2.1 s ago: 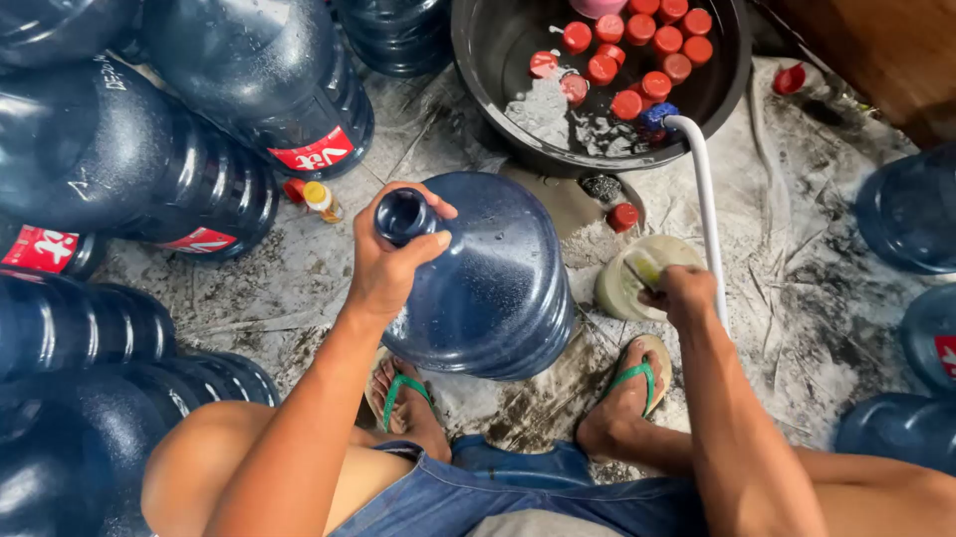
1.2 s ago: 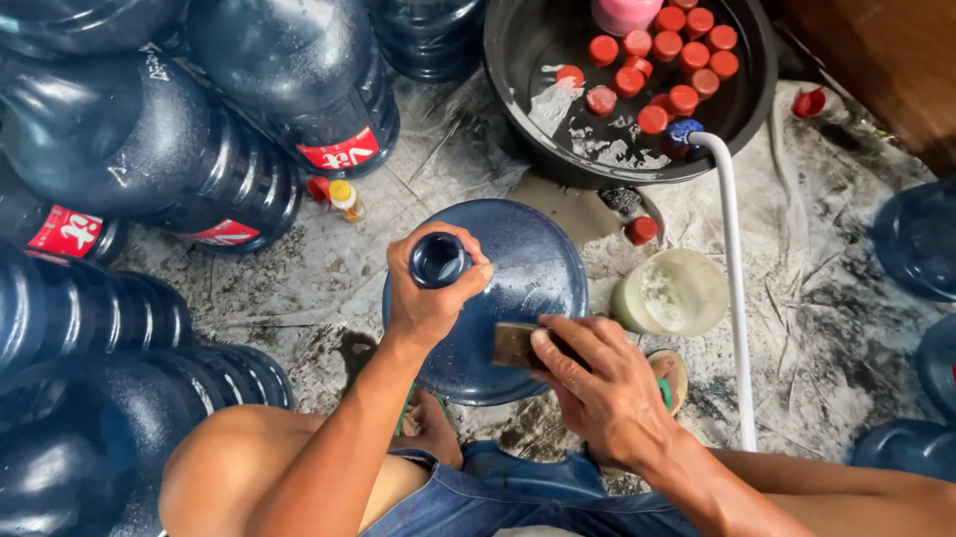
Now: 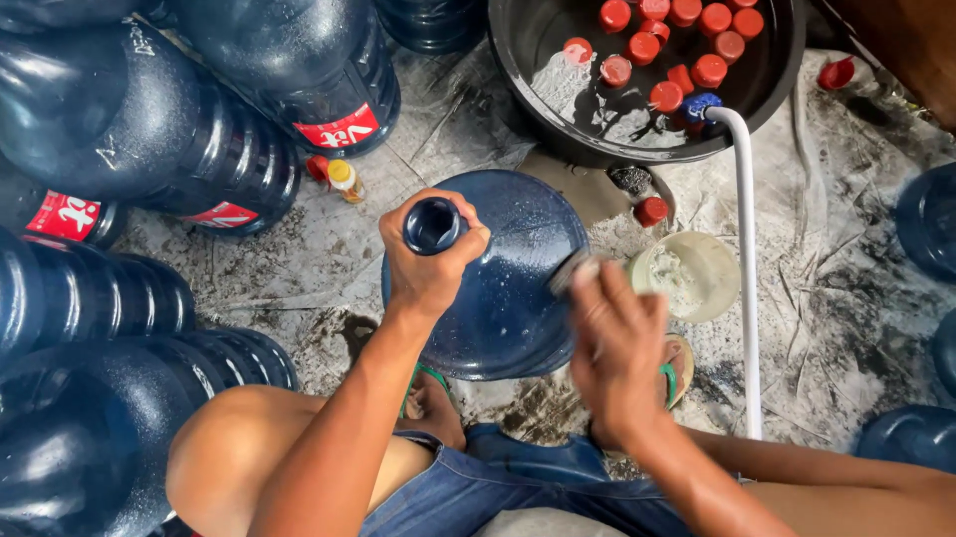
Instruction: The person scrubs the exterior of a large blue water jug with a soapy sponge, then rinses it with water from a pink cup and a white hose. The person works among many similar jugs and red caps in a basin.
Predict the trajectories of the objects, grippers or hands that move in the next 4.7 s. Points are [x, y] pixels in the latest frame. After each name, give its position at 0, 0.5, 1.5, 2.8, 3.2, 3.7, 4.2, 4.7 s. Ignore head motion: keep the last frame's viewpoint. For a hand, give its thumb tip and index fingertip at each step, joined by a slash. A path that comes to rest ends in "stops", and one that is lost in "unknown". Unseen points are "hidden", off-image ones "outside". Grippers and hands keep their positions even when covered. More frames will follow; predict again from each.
large blue water jug: [484, 274] [482, 272] [486, 306] [499, 313] [501, 311] [493, 308] [497, 319] [495, 323]
small scrub brush: [574, 276] [528, 367] [518, 310] [570, 245] [608, 243] [574, 325] [590, 297] [592, 316]
left hand: [484, 227]/[474, 224] [465, 225]/[457, 220] [500, 279]/[491, 264] [516, 306]/[505, 284] [507, 302]/[499, 281] [469, 271]/[466, 256] [479, 277]/[479, 257] [470, 282]/[464, 258]
right hand: [587, 301]/[584, 264] [556, 391]/[532, 372] [549, 336]/[512, 307] [579, 281]/[569, 231] [610, 274]/[603, 227] [601, 361]/[585, 321] [595, 336]/[597, 292] [598, 351]/[594, 312]

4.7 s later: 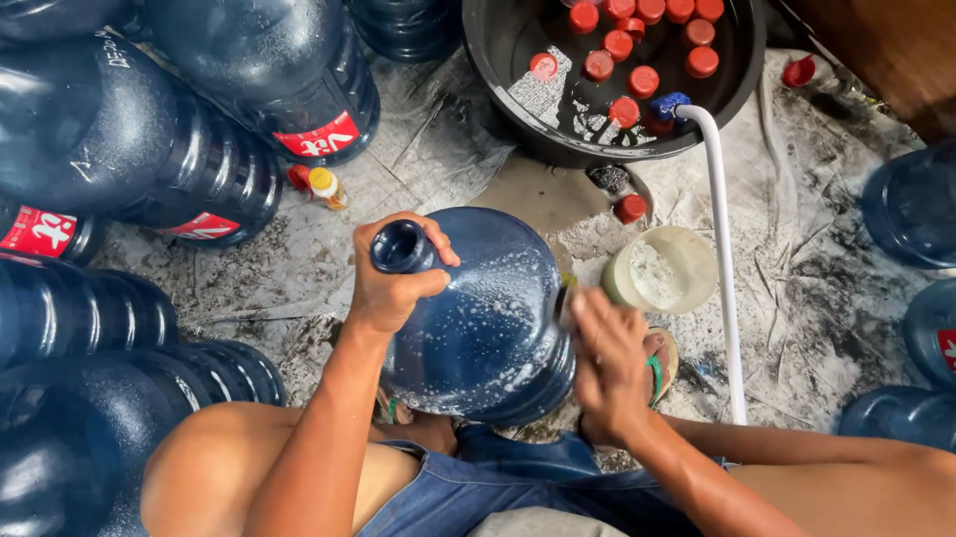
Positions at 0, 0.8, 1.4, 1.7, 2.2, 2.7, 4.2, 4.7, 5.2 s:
large blue water jug: [475, 316] [466, 331] [475, 333] [478, 338] [463, 328] [473, 320] [481, 318] [493, 330] [487, 329]
small scrub brush: [571, 306] [492, 261] [517, 247] [511, 232] [518, 277] [557, 320] [541, 350] [574, 260] [564, 257]
left hand: [449, 277]/[442, 254] [477, 304]/[486, 223] [485, 312]/[502, 226] [497, 323]/[509, 234] [475, 307]/[474, 215] [497, 260]/[462, 222] [446, 272]/[434, 243] [467, 284]/[454, 259] [462, 287]/[451, 263]
right hand: [578, 340]/[572, 301] [519, 299]/[487, 248] [532, 273]/[500, 231] [542, 265]/[505, 232] [547, 314]/[514, 266] [567, 357]/[569, 310] [568, 386]/[547, 352] [584, 285]/[571, 244] [567, 278]/[553, 245]

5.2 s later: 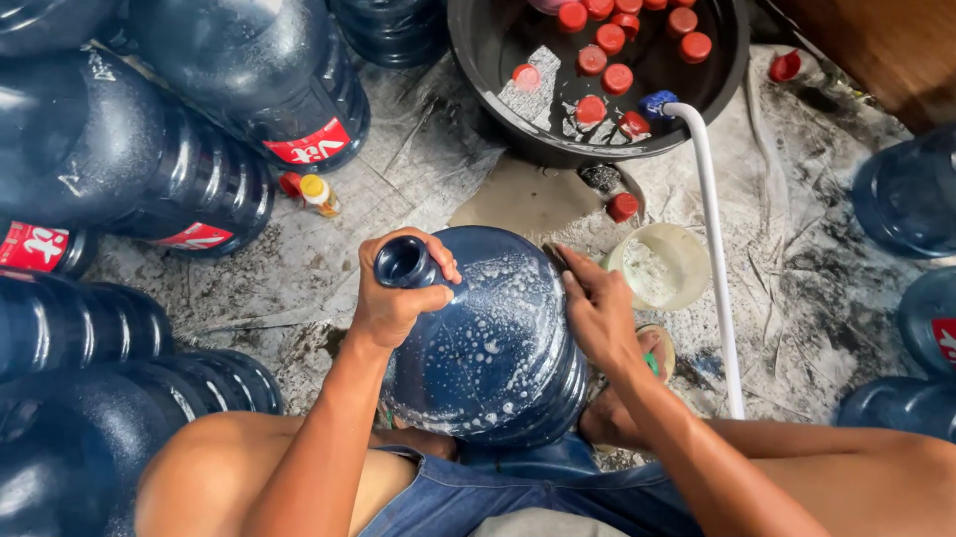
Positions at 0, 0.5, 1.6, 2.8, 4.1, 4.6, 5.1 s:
large blue water jug: [481, 334] [480, 331] [464, 332] [474, 341] [490, 356] [484, 339] [481, 335]
small scrub brush: [557, 261] [535, 245] [531, 311] [534, 339] [541, 267] [553, 348] [571, 297]
left hand: [456, 293]/[444, 270] [451, 295]/[437, 273] [447, 302]/[432, 277] [473, 278]/[437, 238] [516, 360]/[504, 333] [465, 317]/[456, 299] [451, 288]/[437, 279]
right hand: [560, 282]/[546, 249] [545, 255]/[528, 237] [550, 347]/[533, 290] [584, 380]/[545, 331] [560, 307]/[533, 258] [567, 392]/[562, 346] [570, 333]/[578, 284]

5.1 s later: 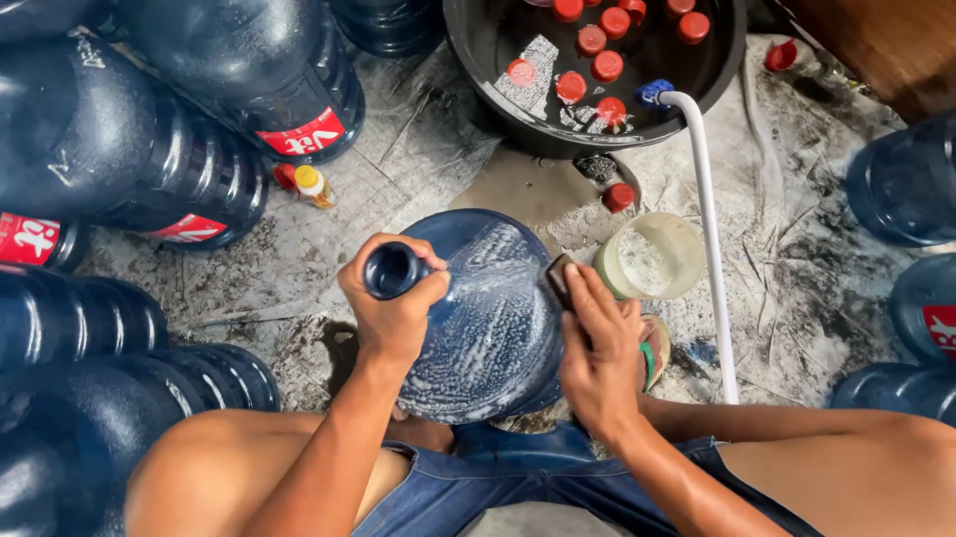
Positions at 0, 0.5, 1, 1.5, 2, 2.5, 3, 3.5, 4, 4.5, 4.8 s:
large blue water jug: [474, 316] [469, 323] [465, 328] [473, 334] [467, 333] [488, 321] [478, 318] [492, 336] [471, 317] [464, 316] [473, 323]
small scrub brush: [563, 279] [533, 225] [533, 235] [477, 241] [508, 302] [585, 269] [537, 293] [517, 234] [541, 290] [517, 311] [495, 270]
left hand: [443, 270]/[428, 261] [454, 286]/[444, 273] [468, 297]/[457, 279] [484, 313]/[475, 290] [474, 285]/[453, 256] [473, 298]/[457, 279] [460, 305]/[458, 276] [493, 332]/[508, 245] [465, 263]/[439, 238] [440, 282]/[419, 255] [457, 294]/[437, 267]
right hand: [563, 315]/[570, 266] [548, 245]/[527, 209] [541, 266]/[530, 226] [522, 283]/[474, 232] [540, 349]/[508, 283] [592, 299]/[591, 251] [551, 338]/[533, 287] [545, 280]/[507, 225] [565, 337]/[548, 279] [536, 353]/[517, 305] [516, 310]/[485, 258]

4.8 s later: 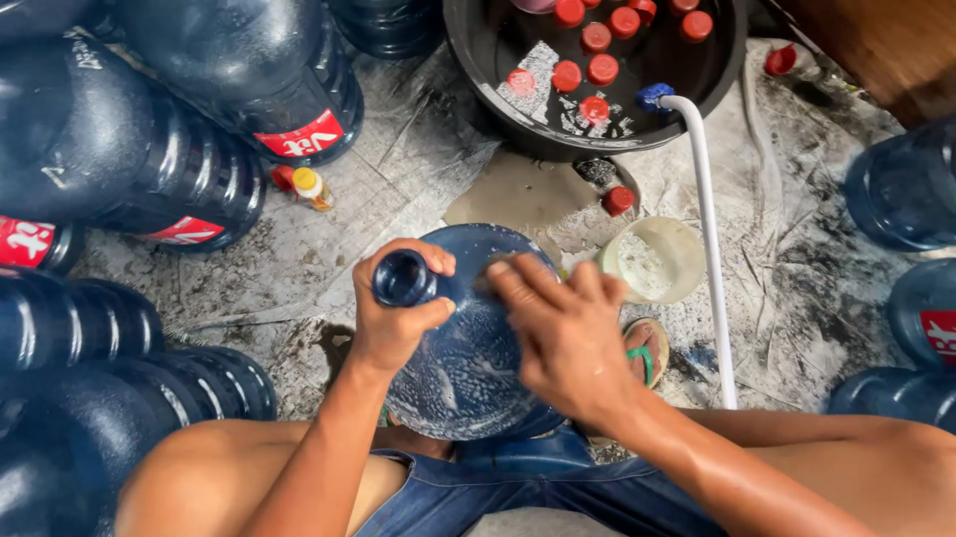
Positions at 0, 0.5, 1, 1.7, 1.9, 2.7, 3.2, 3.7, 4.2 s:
large blue water jug: [475, 331] [481, 335] [499, 347] [474, 317] [475, 308] [468, 330] [491, 338] [467, 331] [471, 302]
small scrub brush: [497, 277] [500, 218] [471, 245] [523, 360] [501, 364] [535, 312] [451, 236] [489, 315] [518, 356]
left hand: [459, 302]/[439, 274] [477, 309]/[464, 282] [510, 325]/[502, 294] [424, 267]/[407, 245] [417, 236]/[372, 222] [426, 304]/[403, 263] [461, 316]/[446, 276] [454, 308]/[439, 275] [390, 248]/[364, 238]
right hand: [518, 318]/[487, 265] [525, 244]/[492, 209] [497, 255]/[467, 249] [539, 395]/[525, 359] [523, 402]/[508, 364] [567, 355]/[534, 308] [446, 239]/[409, 230] [532, 349]/[484, 304] [522, 392]/[521, 353]

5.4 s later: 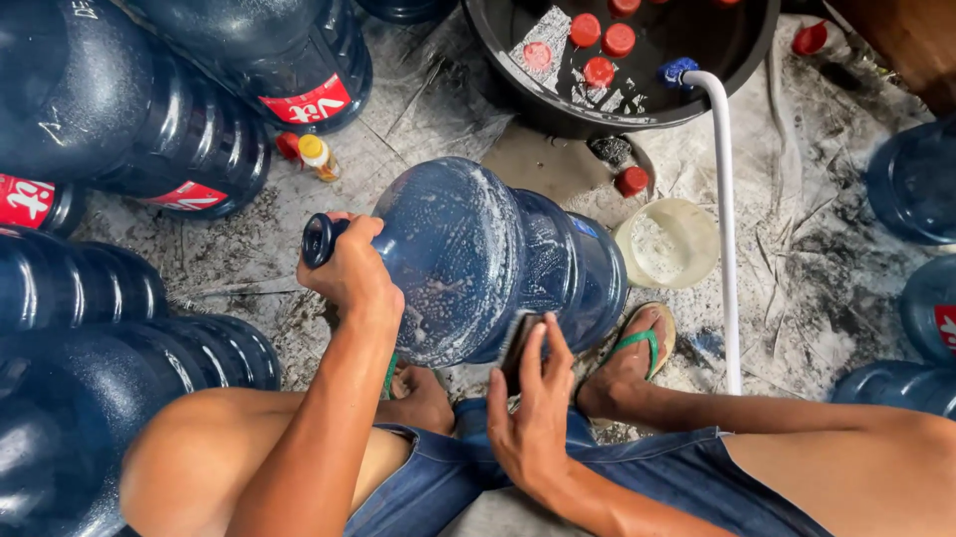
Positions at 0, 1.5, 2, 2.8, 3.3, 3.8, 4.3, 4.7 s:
large blue water jug: [485, 264] [493, 282] [494, 254] [485, 265] [488, 275] [493, 290] [502, 303] [506, 307]
small scrub brush: [521, 345] [572, 237] [581, 245] [578, 252] [571, 244] [570, 240] [570, 241] [547, 211]
left hand: [371, 221]/[344, 224] [422, 244]/[388, 230] [432, 260]/[398, 233] [412, 229]/[376, 228] [415, 237]/[382, 235] [445, 260]/[413, 249] [455, 276]/[428, 261] [468, 286]/[445, 270]
right hand: [498, 374]/[539, 324] [573, 258]/[577, 214] [581, 272]/[594, 224] [573, 274]/[590, 235] [568, 274]/[577, 223] [578, 262]/[573, 215] [578, 253]/[567, 223] [560, 223]/[534, 196]

